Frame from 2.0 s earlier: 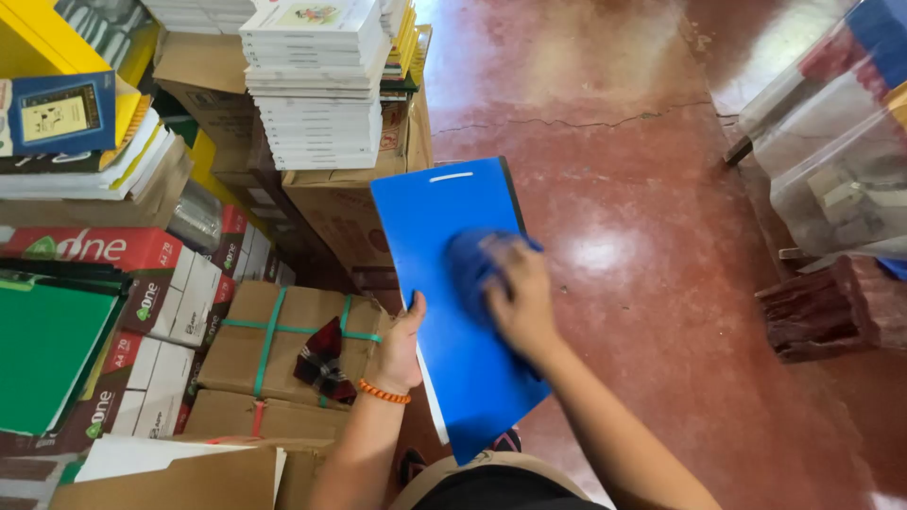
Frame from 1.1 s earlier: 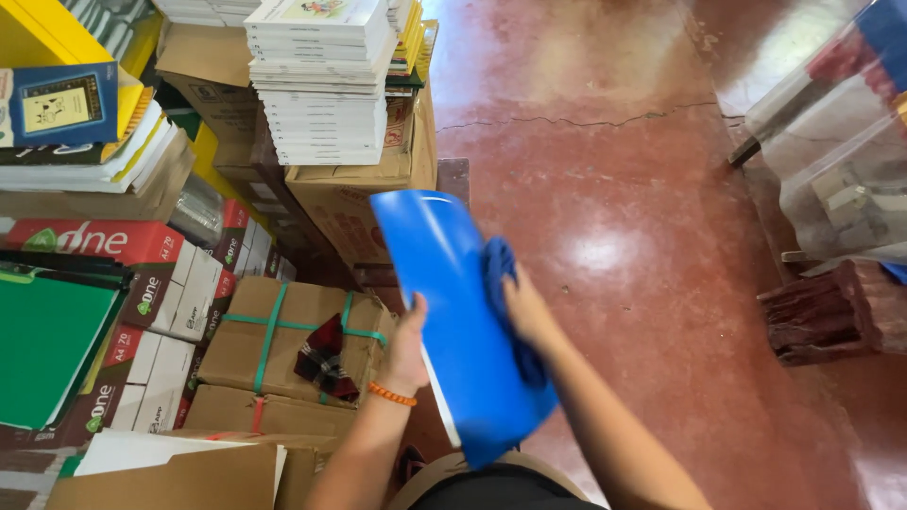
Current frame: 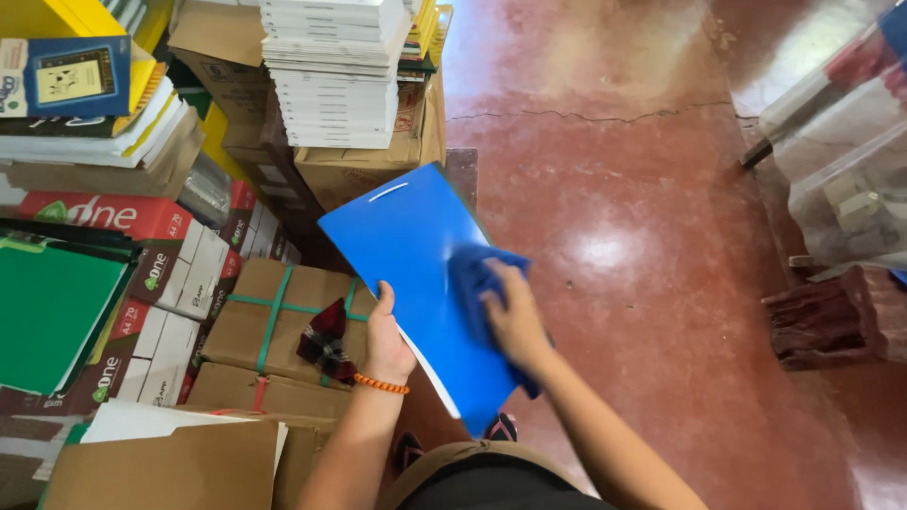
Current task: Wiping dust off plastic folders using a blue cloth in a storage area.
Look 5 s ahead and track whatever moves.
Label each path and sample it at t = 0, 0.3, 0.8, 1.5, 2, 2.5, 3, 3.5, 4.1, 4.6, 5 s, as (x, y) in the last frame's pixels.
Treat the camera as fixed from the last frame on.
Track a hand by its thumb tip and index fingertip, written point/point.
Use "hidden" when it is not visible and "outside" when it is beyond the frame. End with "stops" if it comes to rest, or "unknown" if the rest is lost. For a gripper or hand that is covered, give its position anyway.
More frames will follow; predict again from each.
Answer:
blue plastic folder: (429, 288) (448, 298) (387, 259) (442, 307) (416, 285) (394, 274) (405, 290) (415, 296) (360, 345) (261, 439) outside
blue cloth: (482, 290) (550, 308) (457, 359) (494, 323) (477, 341) (468, 329) (445, 291) (532, 331) (459, 340) (396, 401) (315, 468)
left hand: (380, 278)/(409, 276) (386, 285)/(390, 273) (357, 258)/(361, 269) (407, 257)/(402, 256) (365, 236)/(357, 237) (335, 218)/(342, 215) (363, 214)/(382, 219) (346, 273)/(330, 293) (303, 376)/(268, 365) (189, 487)/(153, 488) outside
right hand: (483, 297)/(483, 264) (533, 307)/(527, 274) (455, 339)/(448, 286) (416, 253)/(451, 207) (409, 327)/(432, 266) (436, 323)/(454, 263) (446, 314)/(455, 265) (492, 318)/(453, 266) (456, 323)/(442, 298) (388, 388)/(371, 359) (314, 458)/(285, 423)

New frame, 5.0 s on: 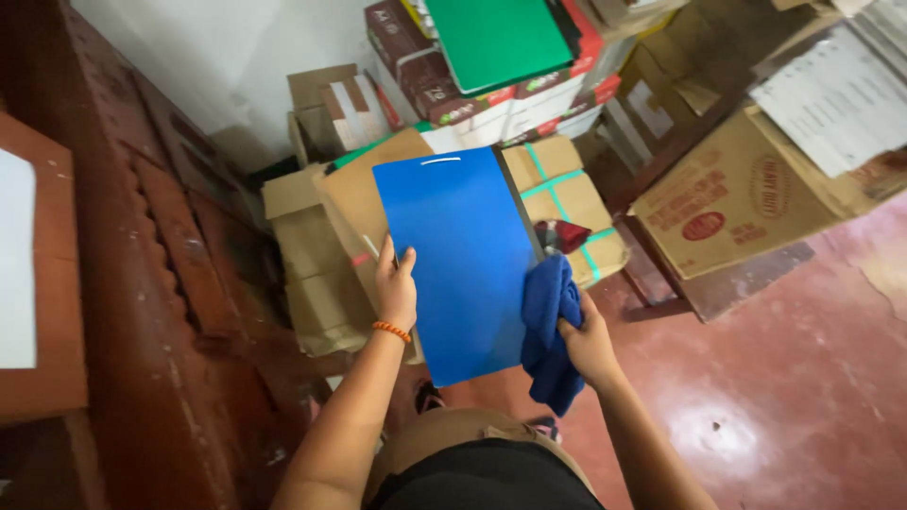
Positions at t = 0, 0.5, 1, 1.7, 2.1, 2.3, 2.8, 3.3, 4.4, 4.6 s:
blue plastic folder: (461, 264) (409, 215) (405, 233) (414, 229) (415, 231) (414, 230) (421, 214) (425, 215) (412, 222) (412, 222)
blue cloth: (550, 330) (509, 254) (486, 263) (491, 269) (500, 268) (499, 266) (535, 272) (539, 309) (630, 320) (628, 319)
left hand: (416, 245)/(390, 229) (377, 225)/(340, 211) (389, 256)/(359, 251) (391, 257)/(361, 243) (415, 273)/(370, 251) (414, 274)/(369, 253) (475, 300)/(465, 256) (473, 296)/(467, 262) (594, 306)/(599, 285) (590, 298)/(596, 277)
right hand: (559, 325)/(567, 283) (516, 251)/(523, 207) (494, 271)/(494, 230) (500, 271)/(499, 233) (507, 264)/(510, 231) (510, 259)/(511, 229) (553, 273)/(577, 255) (563, 307)/(584, 291) (654, 312)/(662, 295) (650, 308)/(658, 294)

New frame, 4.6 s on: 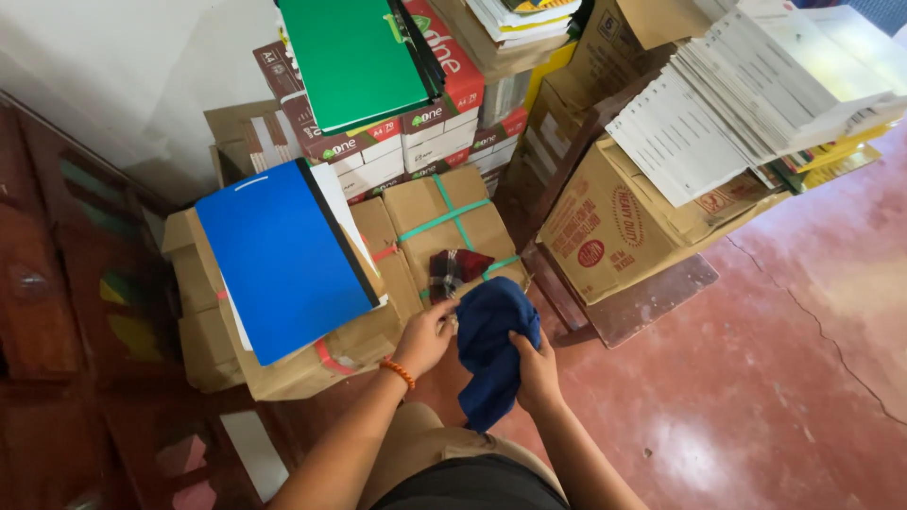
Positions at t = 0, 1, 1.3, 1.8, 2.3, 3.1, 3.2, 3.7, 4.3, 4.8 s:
blue cloth: (493, 344) (454, 269) (456, 243) (449, 177) (432, 170) (442, 191) (443, 196) (449, 174) (430, 147) (427, 181)
green plastic folder with clip: (354, 57) (354, 57) (354, 57) (354, 57) (374, 58) (377, 61) (378, 69) (375, 68) (351, 75) (341, 102)
left hand: (450, 325)/(457, 304) (393, 223)/(401, 208) (385, 193)/(385, 181) (346, 142)/(328, 158) (356, 143)/(332, 146) (351, 152)/(330, 147) (356, 161)/(333, 157) (349, 116)/(330, 125) (332, 122)/(331, 145) (329, 157)/(330, 168)
right hand: (511, 332)/(522, 317) (465, 255)/(479, 251) (468, 224)/(480, 220) (453, 134)/(480, 137) (446, 117)/(450, 129) (450, 140)/(458, 145) (449, 144)/(463, 153) (434, 112)/(440, 123) (401, 137)/(408, 121) (396, 172)/(403, 153)

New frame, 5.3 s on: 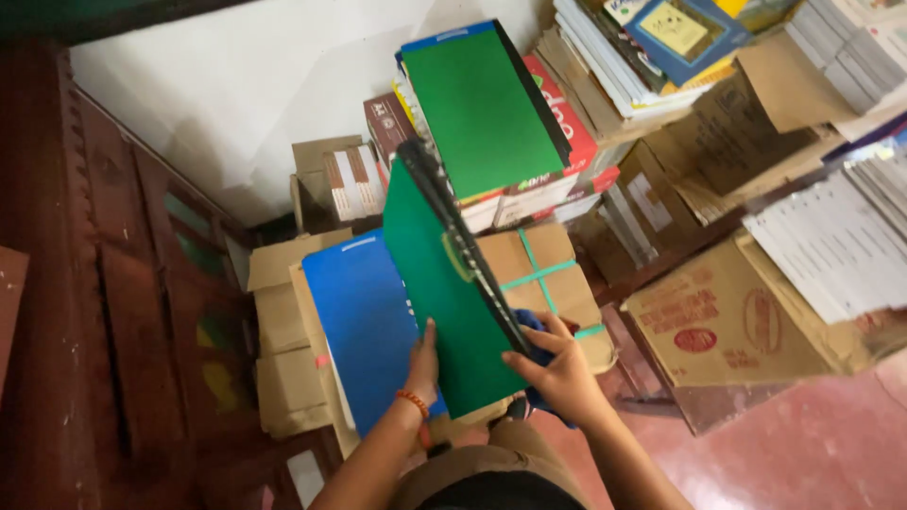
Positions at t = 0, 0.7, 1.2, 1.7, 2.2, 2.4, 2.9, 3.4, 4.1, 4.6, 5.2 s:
blue cloth: (536, 354) (499, 393) (496, 422) (463, 325) (461, 311) (460, 305) (483, 363) (462, 332) (466, 322) (472, 324) (478, 345)
green plastic folder with clip: (453, 290) (427, 346) (413, 315) (424, 346) (408, 342) (416, 330) (419, 324) (422, 334) (432, 330) stops
left hand: (428, 323)/(439, 330) (447, 318)/(411, 303) (443, 323)/(399, 286) (472, 341)/(413, 299) (456, 336)/(408, 301) (460, 329)/(410, 289) (461, 330)/(414, 290) (454, 310)/(412, 290) (451, 303)/(419, 283) (449, 300)/(427, 282) (458, 310)/(419, 287)
right hand: (506, 361)/(510, 340) (473, 432)/(481, 394) (511, 393)/(507, 351) (459, 361)/(449, 344) (467, 338)/(461, 321) (465, 305)/(461, 287) (428, 300)/(436, 273) (458, 316)/(459, 297) (466, 312)/(464, 295) (481, 308)/(473, 317) (446, 303)/(440, 288)

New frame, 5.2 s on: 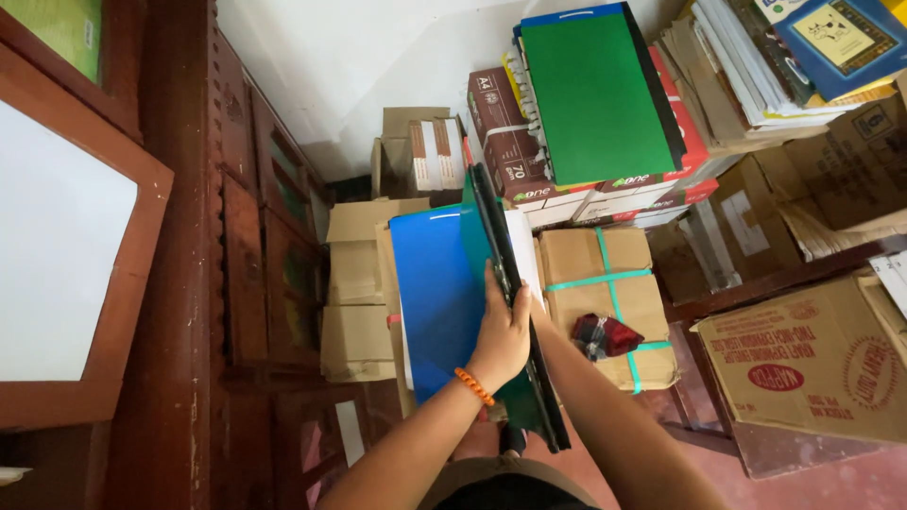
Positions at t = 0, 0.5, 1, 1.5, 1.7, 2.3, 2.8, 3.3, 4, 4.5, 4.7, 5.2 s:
blue cloth: (539, 331) (543, 351) (597, 311) (486, 313) (489, 303) (500, 319) (508, 314) (494, 245) (559, 259) (553, 267) (527, 283) (428, 268)
green plastic folder with clip: (507, 300) (505, 299) (511, 290) (496, 282) (501, 293) (501, 284) (510, 284) (520, 316) (544, 311) (539, 326) (539, 325) (465, 285)
left hand: (528, 290)/(488, 263) (521, 291)/(491, 263) (544, 307)/(491, 254) (517, 312)/(497, 266) (501, 315)/(495, 275) (493, 289)/(473, 277) (522, 312)/(485, 274) (522, 240)/(496, 215) (560, 270)/(555, 248) (537, 279)/(537, 262) (507, 270)/(507, 263) (401, 248)/(389, 236)
right hand: (503, 287)/(499, 271) (544, 344)/(547, 318) (632, 298)/(636, 245) (504, 368)/(534, 298) (498, 390)/(532, 286) (518, 379)/(537, 286) (506, 278)/(529, 260) (525, 298)/(526, 282) (578, 315)/(578, 295) (567, 351)/(582, 322) (573, 350)/(586, 328) (522, 307)/(530, 281)

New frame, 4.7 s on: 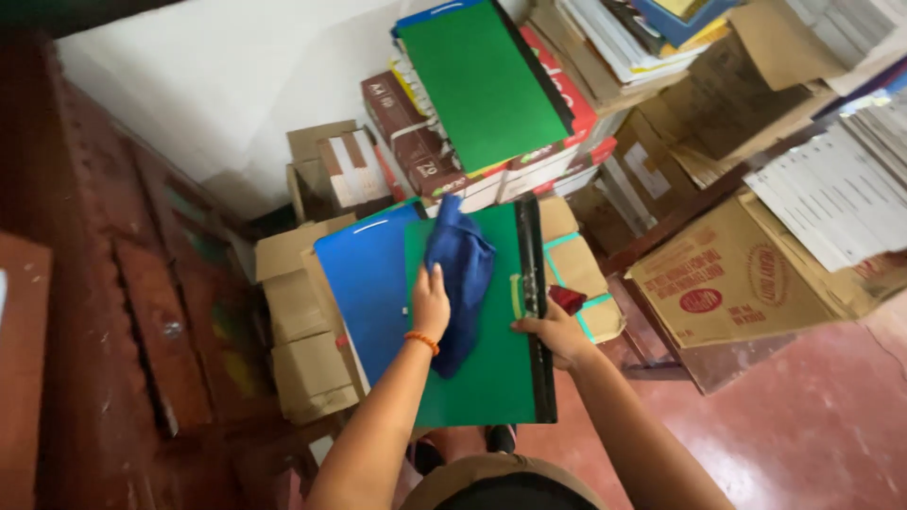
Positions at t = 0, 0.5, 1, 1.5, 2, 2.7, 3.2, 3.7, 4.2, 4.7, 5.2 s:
blue cloth: (459, 276) (350, 280) (407, 311) (413, 354) (382, 253) (397, 373) (338, 250) (425, 341) (424, 358) (425, 363) (526, 312)
green plastic folder with clip: (479, 315) (398, 288) (396, 311) stops
left hand: (437, 267)/(437, 260) (315, 265)/(304, 256) (415, 333)/(419, 325) (360, 342)/(323, 334) (370, 353)/(333, 345) (357, 347)/(326, 335) (332, 341)/(327, 331) (376, 335)/(331, 331) (386, 334)/(368, 304) (395, 345)/(375, 308) (423, 333)/(410, 294)
right hand: (511, 331)/(519, 307) (451, 299)/(455, 273) (437, 315)/(443, 284) (429, 407)/(403, 369) (385, 283)/(363, 254) (410, 403)/(387, 383) (347, 282)/(325, 247) (445, 367)/(425, 346) (432, 384)/(408, 361) (437, 406)/(411, 363) (536, 305)/(543, 288)

